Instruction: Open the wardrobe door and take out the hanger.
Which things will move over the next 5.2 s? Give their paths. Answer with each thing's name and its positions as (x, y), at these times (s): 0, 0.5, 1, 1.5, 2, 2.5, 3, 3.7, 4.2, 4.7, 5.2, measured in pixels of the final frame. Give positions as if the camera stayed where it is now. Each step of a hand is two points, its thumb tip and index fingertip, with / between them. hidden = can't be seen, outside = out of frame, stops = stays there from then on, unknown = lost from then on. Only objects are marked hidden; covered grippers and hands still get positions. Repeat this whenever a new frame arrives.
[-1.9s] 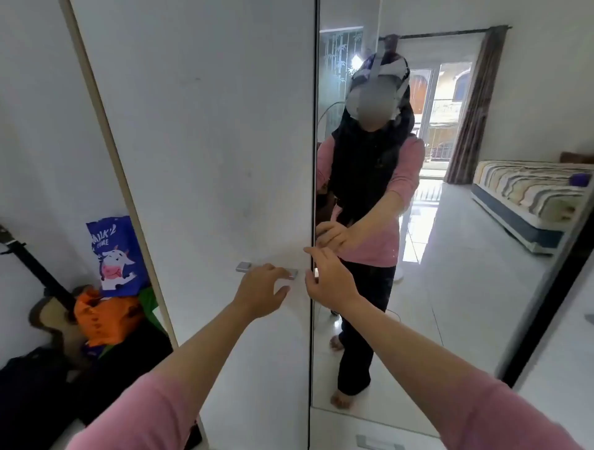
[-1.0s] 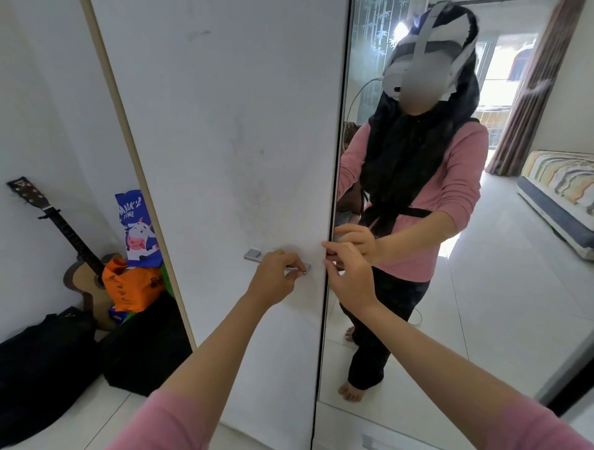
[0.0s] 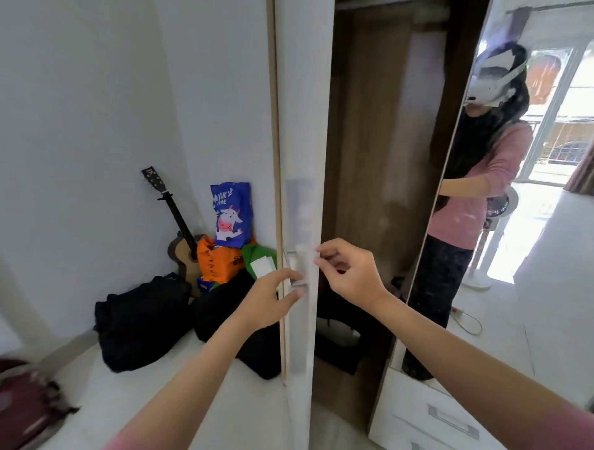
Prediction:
white wardrobe door: (302, 204) (252, 151) (240, 121) (228, 104) (217, 99) (215, 90) stops
blue plastic hanger: hidden (327, 48) (327, 48) (327, 48) (327, 48) (327, 48) (327, 48) (334, 54) (336, 50) (339, 41) (342, 48)
left hand: (303, 289)/(304, 275) (219, 210)/(213, 206) (174, 155)/(154, 107) (138, 149)/(120, 98) (135, 148)/(122, 110) (181, 154)/(176, 123) (286, 100)/(284, 80) (312, 76)/(310, 62) (307, 55)/(308, 38) (303, 47)/(305, 32) (287, 67)/(294, 51)
right hand: (318, 259)/(316, 251) (233, 192)/(231, 170) (193, 153)/(190, 97) (168, 152)/(164, 96) (166, 151)/(164, 102) (201, 132)/(199, 101) (294, 95)/(296, 77) (323, 60)/(326, 44) (322, 67)/(327, 37) (319, 62)/(328, 23) (309, 78)/(319, 36)

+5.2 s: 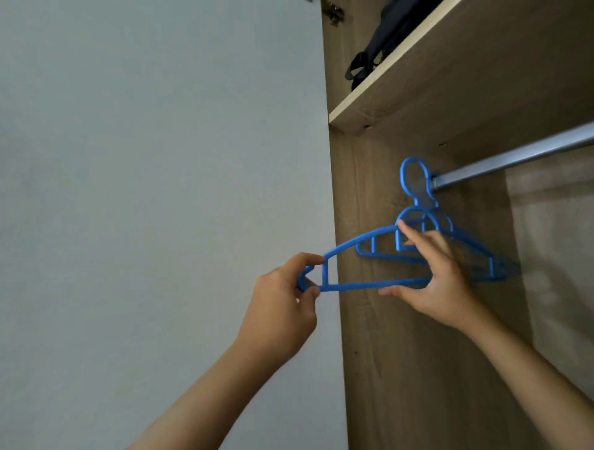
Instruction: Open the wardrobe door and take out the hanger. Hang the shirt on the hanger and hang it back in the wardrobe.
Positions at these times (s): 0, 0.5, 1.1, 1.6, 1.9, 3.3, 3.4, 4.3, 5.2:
left hand: (315, 283)/(327, 256) outside unknown
right hand: (380, 291)/(399, 221) outside/(42, 377) unknown

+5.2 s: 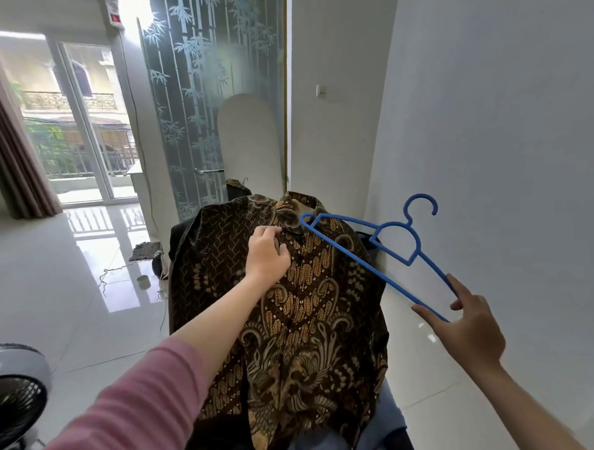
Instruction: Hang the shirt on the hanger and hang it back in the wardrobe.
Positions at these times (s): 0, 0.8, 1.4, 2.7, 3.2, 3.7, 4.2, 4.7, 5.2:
blue plastic hanger: (388, 257) (386, 259) (363, 254) (333, 239) (316, 242) (276, 247) (277, 246) (309, 249) (307, 258)
brown batik shirt: (288, 320) (292, 307) (290, 308) (260, 336) (237, 362) (222, 363) (235, 389) (261, 382) (272, 388)
left hand: (283, 245)/(279, 229) (295, 236)/(294, 227) (274, 241)/(272, 233) (288, 218)/(327, 187) (259, 215)/(305, 187) (213, 203)/(253, 179) (236, 229)/(276, 199) (268, 220)/(299, 191) (262, 230)/(290, 197)
right hand: (414, 311)/(445, 277) (409, 313)/(436, 279) (395, 301)/(413, 269) (345, 295)/(378, 245) (340, 309)/(348, 284) (368, 308)/(373, 289) (374, 304)/(376, 267) (342, 255)/(344, 248) (318, 227)/(318, 220)

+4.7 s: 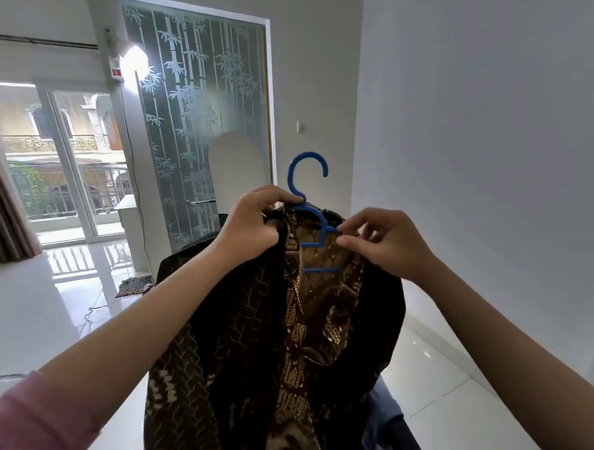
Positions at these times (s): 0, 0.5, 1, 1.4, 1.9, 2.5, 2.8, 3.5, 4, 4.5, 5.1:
blue plastic hanger: (313, 239) (313, 245) (323, 235) (324, 238) (326, 236) (334, 207) (345, 217) (511, 141) hidden hidden hidden
brown batik shirt: (283, 343) (294, 343) (303, 342) (311, 342) (307, 338) (298, 341) (295, 349) (368, 376) hidden hidden hidden
left hand: (280, 223)/(302, 200) (278, 229)/(298, 202) (251, 246)/(280, 216) (284, 236)/(292, 206) (269, 238)/(272, 214) (265, 249)/(273, 241) (265, 257)/(271, 249) (240, 254)/(248, 246) unknown
right hand: (336, 241)/(338, 235) (318, 223)/(318, 217) (339, 212)/(340, 207) (338, 213)/(338, 211) (335, 211)/(335, 209) (285, 239)/(288, 212) (292, 243)/(292, 220) (397, 192)/(397, 162) unknown

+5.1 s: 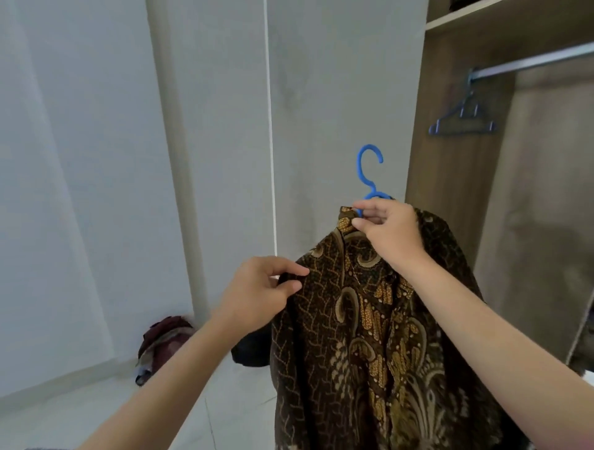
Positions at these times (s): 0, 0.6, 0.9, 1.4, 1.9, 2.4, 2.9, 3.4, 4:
blue plastic hanger: (373, 195) (448, 156) (475, 129) (488, 108) (507, 84) (495, 93) (477, 101) stops
blue plastic hanger: (464, 118) (464, 118) (464, 118) (464, 118) (464, 118) (464, 118) (441, 114) (430, 112) (438, 111)
brown batik shirt: (376, 339) (417, 249) (449, 212) (473, 174) (491, 159) (487, 166) (477, 168) stops
left hand: (300, 280)/(312, 272) (377, 217)/(385, 215) (408, 183)/(413, 179) (444, 152)/(446, 147) (472, 127)/(475, 122) (467, 140)/(469, 130) (441, 134)/(432, 128) (432, 127)/(433, 117) (433, 110)/(435, 96)
right hand: (353, 220)/(353, 202) (426, 183)/(434, 164) (454, 150)/(463, 133) (492, 121)/(502, 106) (520, 95)/(530, 80) (512, 100)/(510, 97) (470, 102)/(464, 100) (457, 100)/(457, 96) (457, 104)/(457, 97)

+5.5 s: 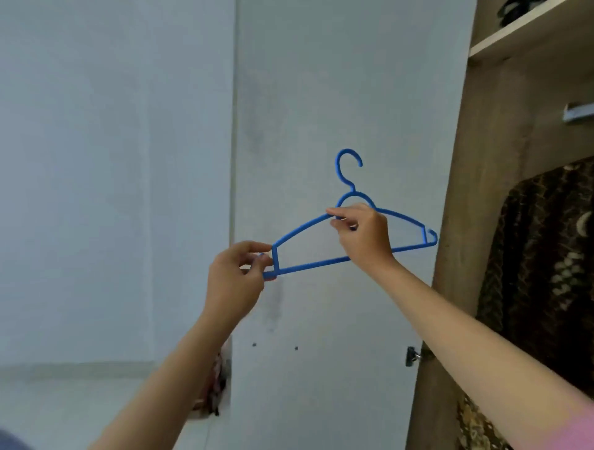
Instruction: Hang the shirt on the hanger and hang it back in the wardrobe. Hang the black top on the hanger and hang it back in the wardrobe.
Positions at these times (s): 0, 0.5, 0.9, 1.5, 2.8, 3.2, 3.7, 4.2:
blue plastic hanger: (351, 230) (22, 330) outside outside outside outside outside outside
left hand: (262, 257)/(273, 253) outside unknown
right hand: (338, 222)/(328, 211) outside outside outside outside outside outside outside

